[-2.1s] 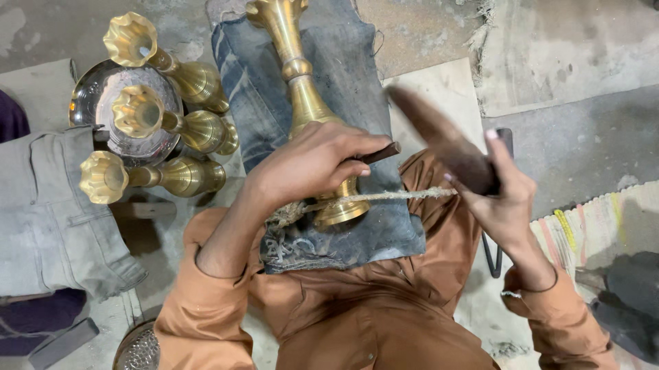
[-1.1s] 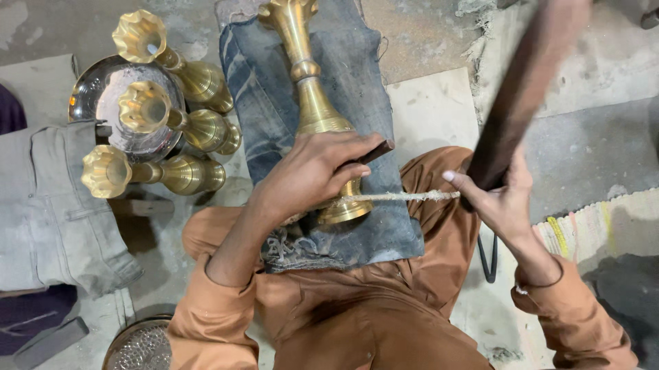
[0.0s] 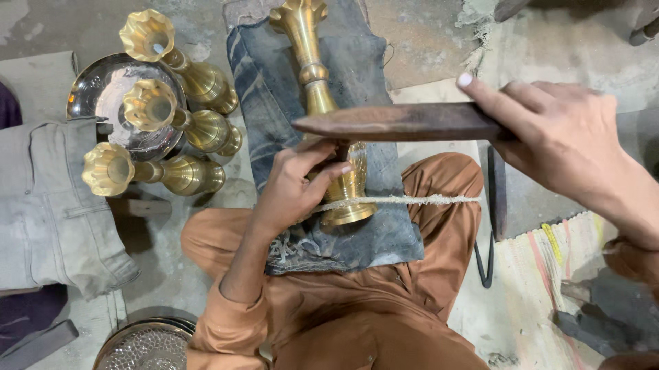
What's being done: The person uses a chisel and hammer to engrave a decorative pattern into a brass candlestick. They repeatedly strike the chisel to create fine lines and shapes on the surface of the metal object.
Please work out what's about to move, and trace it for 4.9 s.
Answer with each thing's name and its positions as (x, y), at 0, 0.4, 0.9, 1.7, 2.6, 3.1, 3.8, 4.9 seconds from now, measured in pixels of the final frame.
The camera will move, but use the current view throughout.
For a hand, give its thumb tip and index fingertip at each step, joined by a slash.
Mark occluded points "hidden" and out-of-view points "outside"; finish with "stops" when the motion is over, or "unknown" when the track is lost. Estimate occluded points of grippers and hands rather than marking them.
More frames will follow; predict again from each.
wooden striking stick: (432, 122) (345, 63) (301, 102) (351, 129) (313, 125) (448, 122) (519, 187) (476, 111)
small steel chisel: (341, 153) (323, 161) (316, 167) (316, 173) (320, 178) (294, 235) hidden (298, 152)
brass vase with silver bands: (321, 101) (321, 101) (321, 101) (321, 101) (321, 101) (321, 101) (315, 121) (277, 105)
left hand: (348, 163)/(342, 142) (337, 166)/(319, 144) (332, 169)/(317, 159) (332, 170)/(321, 170) (337, 174)/(327, 170) (305, 222)/(301, 212) (334, 228)/(362, 209) (316, 159)/(302, 138)
right hand: (486, 140)/(473, 76) (440, 114)/(400, 50) (421, 103)/(347, 61) (439, 99)/(358, 66) (451, 118)/(388, 84) (464, 177)/(464, 137) (479, 195)/(489, 189) (492, 175)/(498, 128)

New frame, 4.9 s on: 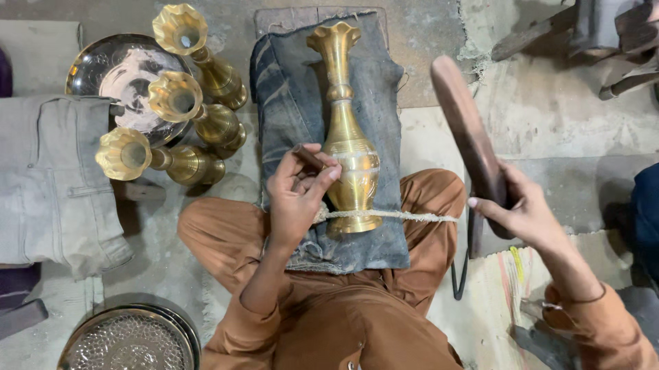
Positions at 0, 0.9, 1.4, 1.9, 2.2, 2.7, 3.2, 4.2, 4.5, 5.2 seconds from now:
wooden striking stick: (474, 144) (414, 105) (350, 94) (343, 86) (371, 107) (352, 108) (342, 119) (315, 102) (316, 110) (388, 131)
small steel chisel: (317, 161) (326, 162) (325, 161) (321, 164) (321, 168) (318, 170) (320, 174) (321, 185) (321, 185) (325, 188)
left hand: (333, 170)/(322, 149) (344, 166)/(337, 145) (340, 166)/(332, 152) (336, 167)/(320, 147) (338, 171)/(325, 155) (339, 173)/(326, 165) (339, 176)/(330, 170) (340, 180)/(331, 178) (340, 182)/(331, 181) (341, 186)/(327, 181)
right hand: (481, 202)/(490, 161) (480, 104)/(424, 75) (420, 91)/(363, 50) (439, 84)/(374, 35) (419, 94)/(359, 69) (416, 94)/(352, 65) (417, 91)/(350, 65) (427, 106)/(371, 54) (433, 93)/(372, 55) (432, 119)/(369, 95)

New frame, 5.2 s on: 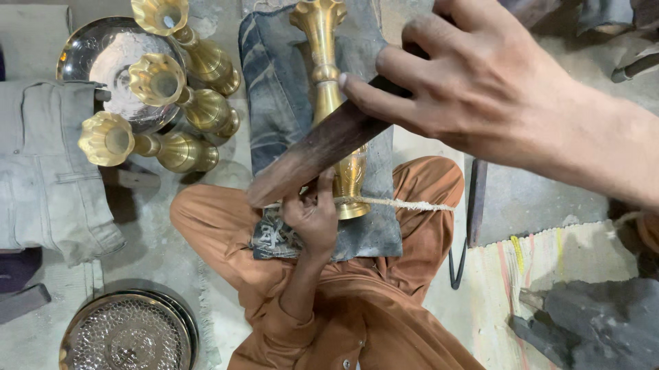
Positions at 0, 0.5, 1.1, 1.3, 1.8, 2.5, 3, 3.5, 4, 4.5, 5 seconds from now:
wooden striking stick: (366, 111) (361, 122) (392, 112) (404, 115) (369, 108) (372, 109) (376, 114) (429, 116) (428, 118) (382, 42) (348, 73)
small steel chisel: (311, 174) (314, 176) (324, 160) (325, 163) (328, 170) (333, 179) (336, 184) (283, 167) (325, 137) (321, 140) (312, 141)
left hand: (328, 172)/(313, 167) (333, 171)/(320, 162) (340, 168)/(329, 148) (341, 166)/(327, 150) (343, 171)/(327, 157) (344, 177)/(336, 170) (346, 182)/(338, 176) (305, 169)/(276, 147) (336, 150)/(326, 118) (335, 150)/(323, 125) (330, 147)/(318, 126)
right hand: (413, 98)/(343, 72) (439, 107)/(374, 78) (470, 110)/(427, 73) (460, 114)/(419, 84) (455, 125)/(431, 75) (447, 135)/(434, 77) (463, 135)/(451, 86) (481, 138)/(460, 96) (477, 125)/(444, 92) (452, 85)/(414, 34) (430, 72)/(377, 22)

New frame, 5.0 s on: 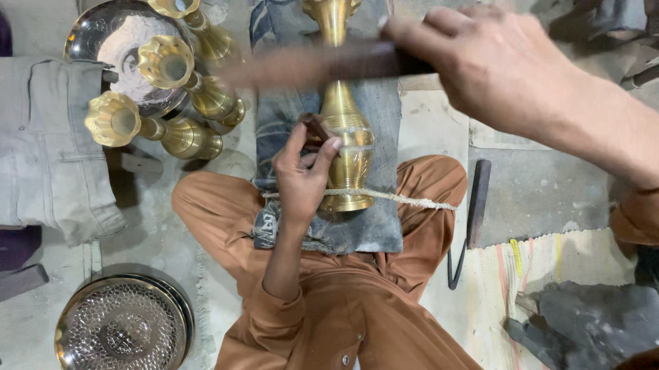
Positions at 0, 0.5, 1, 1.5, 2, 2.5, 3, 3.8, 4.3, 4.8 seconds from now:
wooden striking stick: (360, 62) (374, 82) (369, 18) (332, 79) (310, 73) (313, 81) (343, 90) (439, 99) (431, 94) (440, 104)
small steel chisel: (319, 132) (321, 137) (316, 141) (315, 144) (315, 147) (317, 154) (320, 157) (335, 149) (342, 144) (343, 149)
left hand: (337, 138)/(326, 116) (338, 142)/(324, 125) (333, 145)/(312, 123) (333, 146)/(317, 130) (334, 150)/(319, 139) (338, 153)/(327, 149) (340, 157)/(328, 153) (351, 154)/(337, 138) (357, 152)/(345, 136) (356, 158)/(342, 136)
right hand: (442, 65)/(393, 10) (446, 55)/(394, 28) (456, 50)/(453, 18) (428, 74)/(374, 40) (426, 72)/(368, 40) (431, 79)/(375, 43) (449, 86)/(391, 56) (493, 98)/(458, 63) (490, 118)/(482, 66) (500, 100)/(493, 55)

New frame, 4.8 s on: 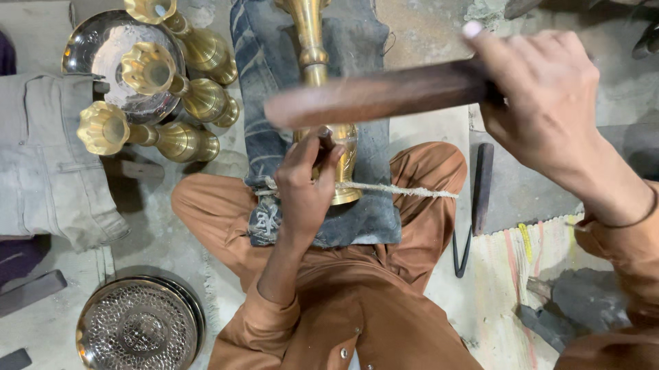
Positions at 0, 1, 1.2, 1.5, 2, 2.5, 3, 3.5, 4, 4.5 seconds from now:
wooden striking stick: (417, 88) (411, 112) (459, 43) (441, 53) (415, 101) (491, 85) (457, 144) (459, 151) (482, 145) (446, 140)
small steel chisel: (325, 142) (325, 161) (328, 154) (332, 156) (339, 157) (246, 134) (327, 82) (315, 48) (362, 98) (367, 105)
left hand: (339, 150)/(324, 129) (341, 152)/(327, 135) (343, 153)/(326, 134) (345, 155)/(333, 141) (348, 161)/(339, 155) (271, 139)/(252, 119) (332, 98)/(338, 64) (319, 71)/(331, 37) (357, 121)/(382, 92) (358, 128)/(390, 98)
right hand: (480, 80)/(465, 32) (465, 103)/(440, 55) (468, 100)/(456, 49) (465, 104)/(457, 52) (479, 115)/(467, 65) (456, 158)/(467, 138) (431, 202)/(440, 170) (432, 207)/(444, 190) (438, 200)/(453, 178) (437, 191)/(454, 162)

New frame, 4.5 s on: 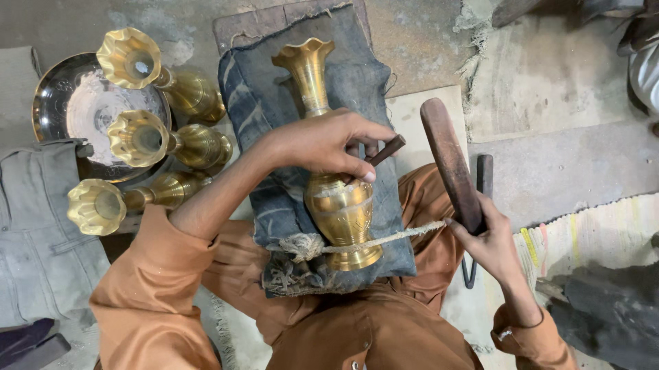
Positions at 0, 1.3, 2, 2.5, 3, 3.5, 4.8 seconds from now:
wooden striking stick: (453, 170) (471, 118) (465, 104) (480, 89) (430, 103) (415, 116) (492, 62)
small steel chisel: (378, 156) (374, 154) (366, 150) (358, 149) (350, 148) (347, 153) (337, 161)
left hand: (372, 182)/(401, 146) (371, 178)/(391, 140) (367, 174)/(379, 134) (360, 170)/(366, 136) (355, 171)/(351, 139) (353, 173)/(345, 134) (349, 179)/(332, 137)
right hand: (450, 221)/(464, 191) (456, 188)/(480, 143) (464, 175)/(489, 124) (469, 161)/(481, 109) (469, 153)/(470, 92) (470, 149)/(457, 87) (492, 121)/(514, 46)

